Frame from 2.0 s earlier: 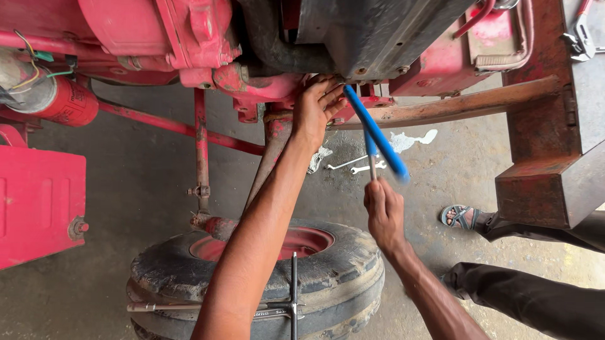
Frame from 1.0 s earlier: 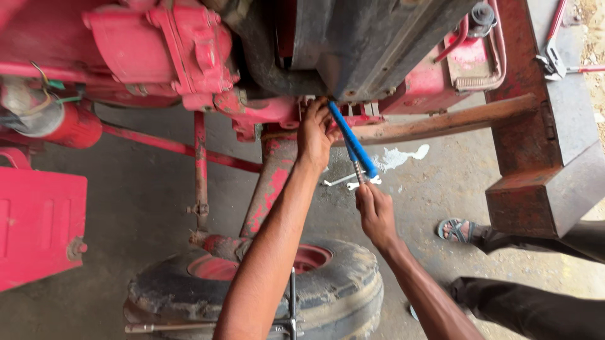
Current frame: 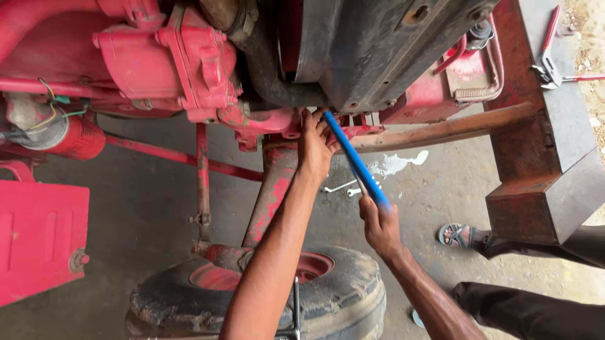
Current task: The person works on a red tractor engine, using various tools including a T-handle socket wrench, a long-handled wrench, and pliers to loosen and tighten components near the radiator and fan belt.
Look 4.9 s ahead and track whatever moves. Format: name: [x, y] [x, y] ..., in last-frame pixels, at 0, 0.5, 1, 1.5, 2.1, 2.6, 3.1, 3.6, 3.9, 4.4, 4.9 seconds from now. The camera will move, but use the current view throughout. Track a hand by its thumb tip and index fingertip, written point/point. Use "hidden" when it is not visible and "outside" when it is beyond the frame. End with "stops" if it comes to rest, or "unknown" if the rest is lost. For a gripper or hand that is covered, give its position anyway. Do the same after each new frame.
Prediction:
blue T-handle socket wrench: [358, 178] [358, 178] [368, 191] [356, 171] [350, 176] [361, 199] [385, 233] [370, 208] [358, 193] [353, 185] [355, 188]
left hand: [304, 113]/[327, 107] [301, 108]/[327, 105] [304, 113]/[328, 110] [303, 113]/[325, 108] [303, 113]/[325, 109] [311, 114]/[328, 112] [394, 244]/[396, 257] [317, 162]/[327, 162] [306, 95]/[326, 100] [316, 103]/[329, 102] [319, 108]/[327, 105]
right hand: [367, 199]/[365, 213] [365, 190]/[364, 203] [379, 211]/[376, 222] [366, 191]/[367, 203] [363, 195]/[367, 205] [375, 219]/[375, 219] [408, 204]/[416, 187] [362, 198]/[359, 203] [352, 184]/[354, 189] [347, 176]/[350, 186] [350, 178]/[348, 189]

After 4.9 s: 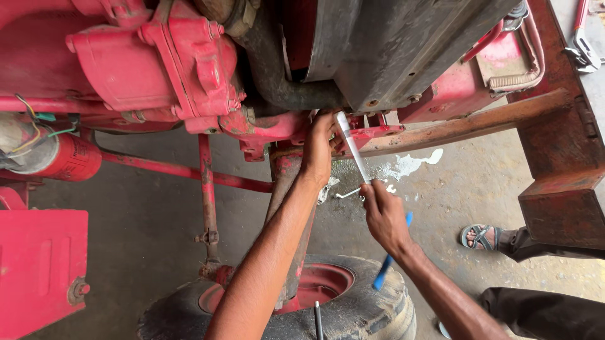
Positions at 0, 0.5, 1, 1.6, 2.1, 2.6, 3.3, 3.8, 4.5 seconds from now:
blue T-handle socket wrench: [375, 197] [389, 220] [387, 232] [379, 210] [367, 186] [371, 181] [376, 179] [378, 258] [369, 239]
left hand: [330, 111]/[339, 107] [350, 112]/[347, 107] [348, 114]/[355, 119] [332, 114]/[339, 112] [322, 111]/[333, 105] [321, 110]/[336, 106] [320, 107]/[334, 107] [326, 110]/[312, 83] [320, 91]/[321, 79]
right hand: [370, 188]/[367, 198] [385, 208]/[376, 218] [382, 216]/[374, 227] [375, 204]/[370, 210] [361, 179]/[360, 184] [364, 174]/[365, 181] [363, 168]/[366, 177] [366, 234]/[355, 244] [361, 217]/[354, 222]

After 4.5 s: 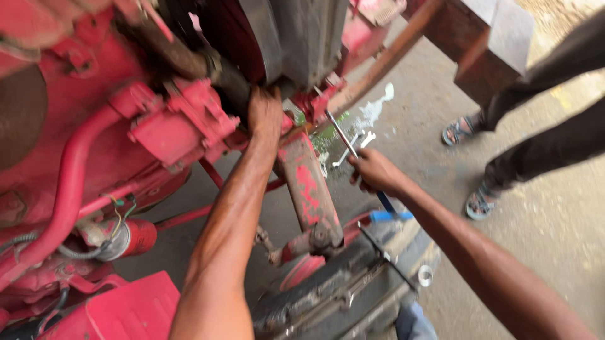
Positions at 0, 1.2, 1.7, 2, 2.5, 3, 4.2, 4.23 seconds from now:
blue T-handle socket wrench: [366, 170] [295, 201] [296, 187] [297, 177] [296, 178] [282, 174] [333, 164] [334, 165]
left hand: [274, 100]/[270, 92] [271, 121]/[269, 110] [272, 111]/[270, 96] [266, 103]/[264, 101] [270, 99]/[268, 92] [270, 111]/[266, 88] [316, 102]/[330, 114] [317, 105]/[331, 117]
right hand: [351, 159]/[350, 167] [284, 181]/[283, 171] [290, 165]/[286, 161] [288, 154]/[284, 147] [289, 153]/[286, 144] [282, 143]/[293, 126] [325, 195]/[338, 157] [328, 189]/[334, 156]

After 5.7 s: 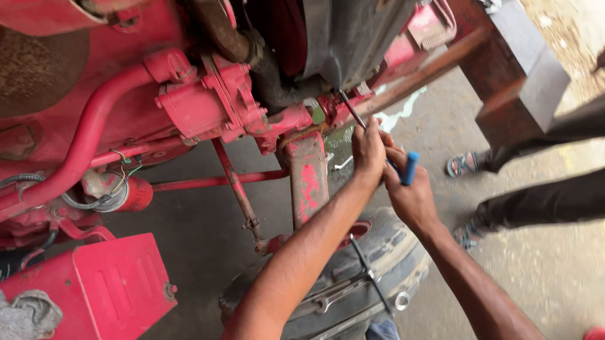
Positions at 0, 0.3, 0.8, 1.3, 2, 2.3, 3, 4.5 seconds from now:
blue T-handle socket wrench: [380, 147] [381, 139] [359, 151] [377, 147] [385, 137] [372, 150] [374, 149] [379, 265]
left hand: [373, 118]/[382, 121] [369, 113]/[379, 115] [355, 123]/[362, 128] [369, 119]/[379, 120] [363, 110]/[374, 109] [350, 118]/[356, 121] [322, 100]/[305, 91] [326, 284]/[334, 274]
right hand: [385, 164]/[381, 145] [393, 154]/[384, 142] [370, 174]/[370, 148] [389, 163]/[383, 148] [399, 147]/[388, 135] [379, 165]/[381, 142] [374, 162]/[377, 141] [409, 267]/[389, 258]

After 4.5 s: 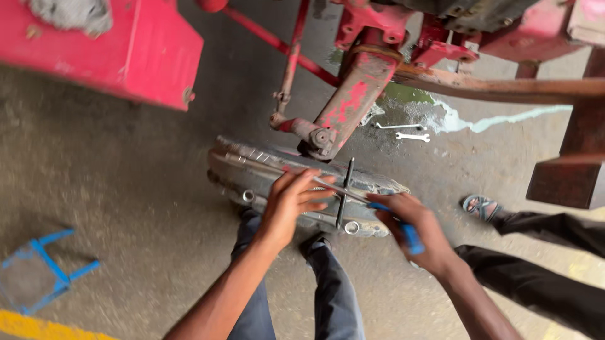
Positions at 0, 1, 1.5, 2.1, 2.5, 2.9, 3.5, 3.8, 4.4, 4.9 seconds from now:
blue T-handle socket wrench: [357, 197] [27, 17] [53, 30] [111, 56] [111, 56] [111, 56] [111, 56] [111, 56] hidden hidden
red-handled groove-joint pliers: outside outside outside outside outside outside outside outside [426, 117] [427, 97]
left hand: [308, 171]/[318, 173] [110, 193]/[132, 185] [60, 135]/[80, 127] [76, 92]/[60, 72] [348, 161]/[360, 125] [478, 166]/[476, 149] [515, 173]/[513, 167] [517, 168]/[504, 130] [419, 153]/[412, 150] [403, 121]/[395, 117]
right hand: [381, 214]/[372, 195] [65, 53]/[19, 25] [84, 75]/[67, 49] [116, 83]/[95, 31] [426, 128]/[432, 116] [587, 64]/[596, 49] outside outside [431, 123]/[392, 128] [414, 125]/[406, 103]

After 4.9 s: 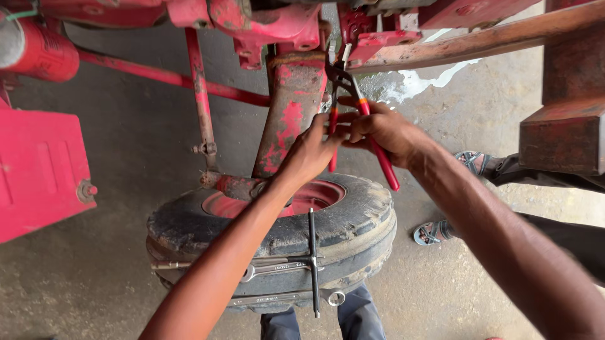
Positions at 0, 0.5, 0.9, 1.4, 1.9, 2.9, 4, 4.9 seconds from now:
red-handled groove-joint pliers: [351, 109] [320, 51] [267, 41] [244, 51] [254, 58] [274, 60] [355, 94] [371, 84]
left hand: [341, 129]/[332, 123] [344, 81]/[346, 84] [348, 79]/[352, 77] [344, 74]/[349, 77] [347, 76]/[355, 78] [353, 78]/[365, 87] [338, 93]/[352, 98] [332, 89]/[341, 112]
right hand: [353, 137]/[338, 103] [355, 83]/[339, 63] [349, 57]/[329, 37] [347, 54]/[333, 47] [353, 69]/[352, 64] [347, 67]/[345, 68] [341, 97]/[344, 91] [326, 86]/[316, 98]

